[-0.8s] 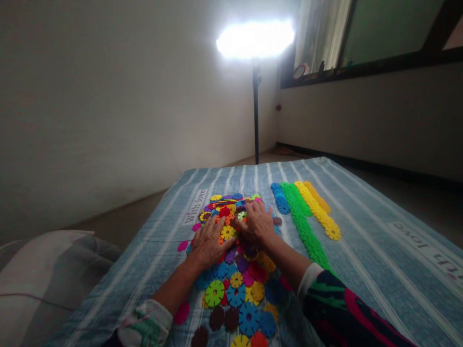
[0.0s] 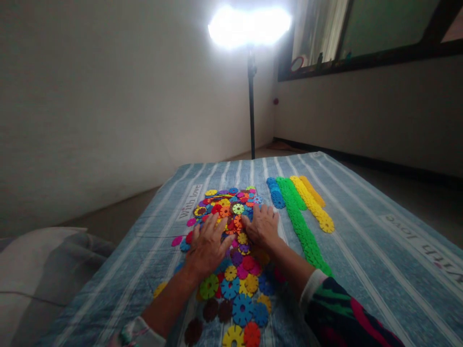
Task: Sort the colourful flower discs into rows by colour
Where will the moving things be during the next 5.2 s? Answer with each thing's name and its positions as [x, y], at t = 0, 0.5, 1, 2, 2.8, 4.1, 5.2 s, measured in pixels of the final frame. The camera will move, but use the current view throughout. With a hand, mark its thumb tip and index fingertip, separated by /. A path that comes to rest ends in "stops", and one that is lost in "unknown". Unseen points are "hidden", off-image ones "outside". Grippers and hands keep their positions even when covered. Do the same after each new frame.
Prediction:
pile of mixed-colour flower discs: [230, 253] [220, 244] [215, 241] [217, 237] [219, 236] stops
yellow flower disc: [234, 338] [234, 338] [234, 338] [234, 338] hidden [236, 309] [235, 318]
left hand: [232, 236]/[228, 221] [287, 324]/[289, 284] [263, 275]/[268, 256] [265, 289]/[272, 260] [249, 261]/[254, 254] [241, 242]/[238, 227] [253, 260]/[250, 248]
right hand: [243, 215]/[254, 209] [248, 209]/[246, 208] [243, 214]/[243, 213] [244, 234]/[241, 225] [222, 337]/[229, 333] [240, 308]/[239, 314] [240, 310]/[239, 317]

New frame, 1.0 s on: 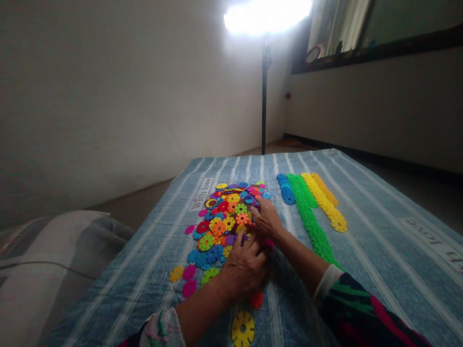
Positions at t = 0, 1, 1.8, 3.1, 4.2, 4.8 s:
yellow flower disc: [243, 329] [243, 329] hidden [245, 295] [245, 303] [245, 303]
left hand: [271, 266]/[276, 249] [274, 280]/[281, 253] [257, 253]/[263, 247] [251, 234]/[247, 220] [261, 251]/[259, 240] [260, 252]/[259, 247]
right hand: [253, 208]/[252, 207] [254, 227]/[251, 218] [232, 319]/[238, 317] [249, 295]/[247, 301] [249, 296]/[248, 303] [259, 297]/[252, 304]

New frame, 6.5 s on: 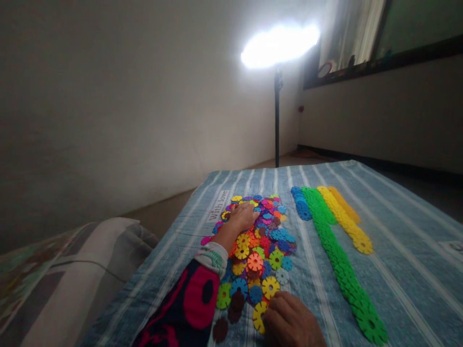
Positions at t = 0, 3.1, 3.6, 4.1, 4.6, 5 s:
blue flower disc: hidden hidden [230, 249] [230, 249] [229, 251] [260, 225]
left hand: [258, 213]/[255, 212] [210, 279]/[238, 260] [224, 225]/[225, 223] [221, 220]/[227, 217] stops
right hand: [270, 312]/[268, 325] [242, 257]/[243, 248] [266, 270]/[266, 259] [250, 262]/[253, 263] [231, 255]/[235, 246] [263, 229]/[265, 233]

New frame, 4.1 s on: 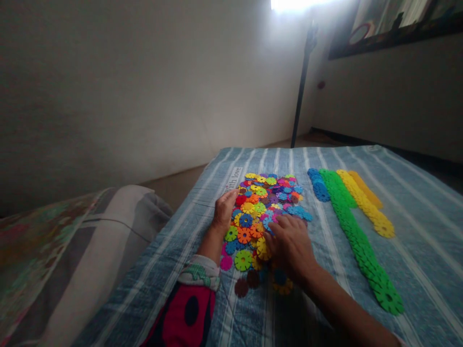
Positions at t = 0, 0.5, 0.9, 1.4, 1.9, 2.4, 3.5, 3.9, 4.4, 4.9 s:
blue flower disc: [246, 221] [244, 221] [278, 199] [322, 194] [322, 196] stops
right hand: [266, 232]/[268, 233] [246, 225]/[249, 218] [279, 204]/[281, 208] [325, 189]/[321, 192] [312, 197]/[308, 198] [281, 237]/[285, 242] [278, 230]/[277, 230] [252, 212]/[249, 214] [261, 203]/[260, 204] [252, 212]/[253, 206]

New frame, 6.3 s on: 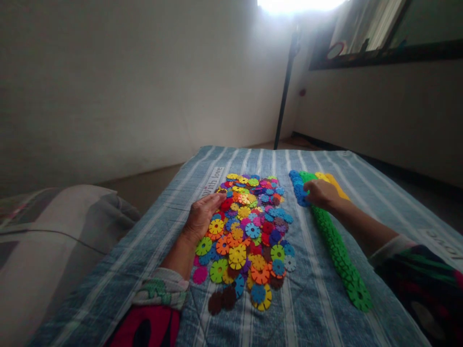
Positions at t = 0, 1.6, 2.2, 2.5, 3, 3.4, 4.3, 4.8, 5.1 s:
blue flower disc: [230, 215] hidden [281, 194] [304, 201] [305, 207] stops

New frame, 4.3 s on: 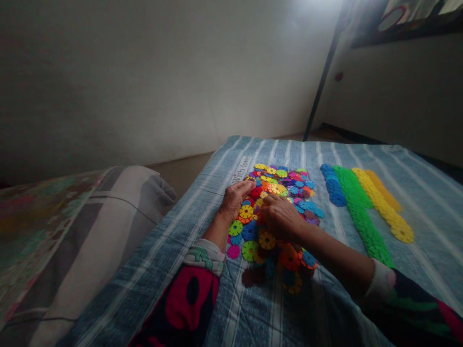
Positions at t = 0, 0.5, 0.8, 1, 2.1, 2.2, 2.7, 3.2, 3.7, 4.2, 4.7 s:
blue flower disc: [250, 231] [249, 230] [254, 225] [271, 210] [347, 190] [343, 191] [342, 194] [341, 198] [340, 202] stops
right hand: [261, 217]/[262, 221] [250, 234]/[252, 229] [256, 229]/[255, 225] [275, 207]/[275, 209] [345, 190]/[340, 193] [341, 192]/[334, 192] [332, 200]/[329, 201] [306, 202]/[304, 203] [274, 214]/[277, 215] [266, 257]/[270, 250] [274, 233]/[276, 229]

